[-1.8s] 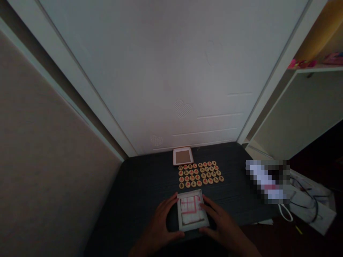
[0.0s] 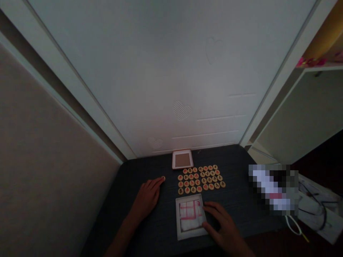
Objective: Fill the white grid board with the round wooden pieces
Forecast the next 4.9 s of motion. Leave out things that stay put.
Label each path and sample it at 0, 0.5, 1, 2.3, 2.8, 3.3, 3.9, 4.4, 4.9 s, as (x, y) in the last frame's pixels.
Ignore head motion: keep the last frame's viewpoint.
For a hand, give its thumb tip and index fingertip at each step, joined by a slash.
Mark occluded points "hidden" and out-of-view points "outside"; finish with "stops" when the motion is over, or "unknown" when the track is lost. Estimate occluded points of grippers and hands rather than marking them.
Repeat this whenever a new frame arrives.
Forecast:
round wooden chess piece: (163, 178) (158, 194) (171, 195) (208, 194) (208, 194) (207, 194) (192, 201) (186, 207) (186, 206)
left hand: (158, 189)/(166, 180) (159, 200)/(159, 191) (171, 200)/(171, 191) (183, 223)/(183, 203) stops
right hand: (205, 227)/(204, 210) (206, 225)/(204, 210) (208, 212)/(205, 203) (209, 200)/(207, 192) (209, 199)/(209, 194) (209, 197)/(207, 191) (194, 205)/(190, 203) (187, 207)/(184, 207) (189, 205)/(186, 207)

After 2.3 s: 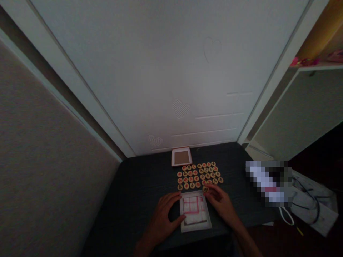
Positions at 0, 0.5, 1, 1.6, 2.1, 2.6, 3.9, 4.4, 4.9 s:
round wooden chess piece: (206, 188) (206, 189) (205, 189) (190, 196) (184, 202) stops
right hand: (207, 194)/(205, 188) (207, 193)/(207, 189) (207, 192)/(205, 186) (192, 199)/(188, 198) (186, 202)/(183, 202) (188, 200)/(185, 202) (189, 205)/(184, 205) (191, 206)/(183, 203) (193, 210)/(182, 204)

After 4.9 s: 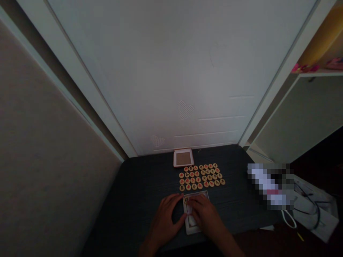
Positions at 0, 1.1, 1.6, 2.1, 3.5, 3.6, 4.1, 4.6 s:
round wooden chess piece: (215, 166) (215, 166) (215, 166) (215, 166) (222, 169) (224, 171) (228, 187) (229, 189)
right hand: (195, 211)/(185, 204) (211, 204)/(207, 195) (210, 203)/(207, 195) (226, 178)/(222, 172) (227, 173)/(223, 170) (227, 176)/(225, 172) (231, 193)/(229, 187) (229, 194)/(229, 187)

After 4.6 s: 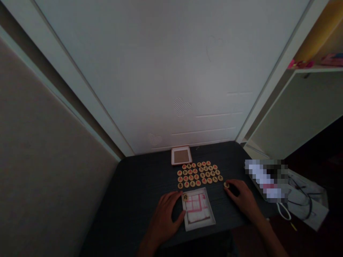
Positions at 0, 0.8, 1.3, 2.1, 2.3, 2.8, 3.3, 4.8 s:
round wooden chess piece: (226, 185) (203, 199) (191, 207) (193, 202) (192, 201) (195, 206) (195, 202) (187, 205)
left hand: (182, 212)/(182, 193) (185, 210)/(186, 197) (195, 210)/(196, 208) (193, 207)/(193, 199) (193, 206)/(192, 198) (195, 210)/(196, 203) (188, 209)/(188, 199) (184, 211)/(185, 197)
right hand: (227, 190)/(227, 183) (206, 206)/(204, 197) (196, 218)/(191, 206) (195, 209)/(191, 200) (195, 206)/(191, 199) (197, 202)/(195, 204) (196, 204)/(193, 200) (188, 204)/(188, 209)

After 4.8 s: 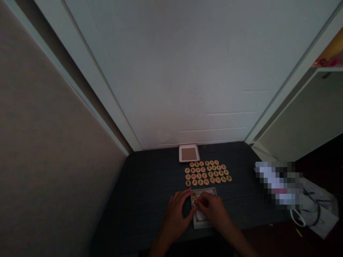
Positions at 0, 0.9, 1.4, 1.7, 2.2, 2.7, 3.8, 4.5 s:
round wooden chess piece: (214, 168) (214, 168) (214, 168) (214, 168) (214, 168) (214, 168) (215, 166) (206, 191)
left hand: (193, 208)/(195, 194) (193, 200)/(193, 189) (193, 202)/(192, 189) (193, 201)/(193, 190) (187, 204)/(189, 194) (187, 203)/(189, 194) (187, 203)/(188, 194) (196, 203)/(197, 196)
right hand: (197, 202)/(197, 206) (215, 198)/(213, 196) (215, 198)/(213, 196) (218, 196)/(214, 194) (221, 171)/(217, 168) (215, 169)/(213, 168) (214, 167)/(214, 166) (209, 199)/(206, 190)

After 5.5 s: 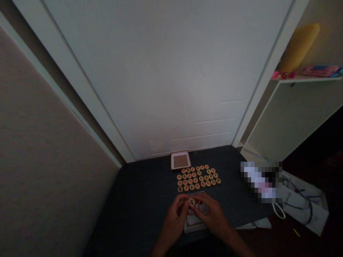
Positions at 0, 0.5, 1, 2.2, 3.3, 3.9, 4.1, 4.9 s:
round wooden chess piece: (192, 202) (198, 196) (198, 192) (190, 200) stops
left hand: (190, 202)/(192, 201) (181, 206)/(184, 203) (182, 210)/(184, 205) stops
right hand: (194, 209)/(190, 199) (199, 199)/(198, 196) (198, 195)/(196, 192) (193, 202)/(190, 201) (194, 203)/(190, 199) (195, 204)/(192, 203) (196, 208)/(191, 206) (195, 212)/(188, 203)

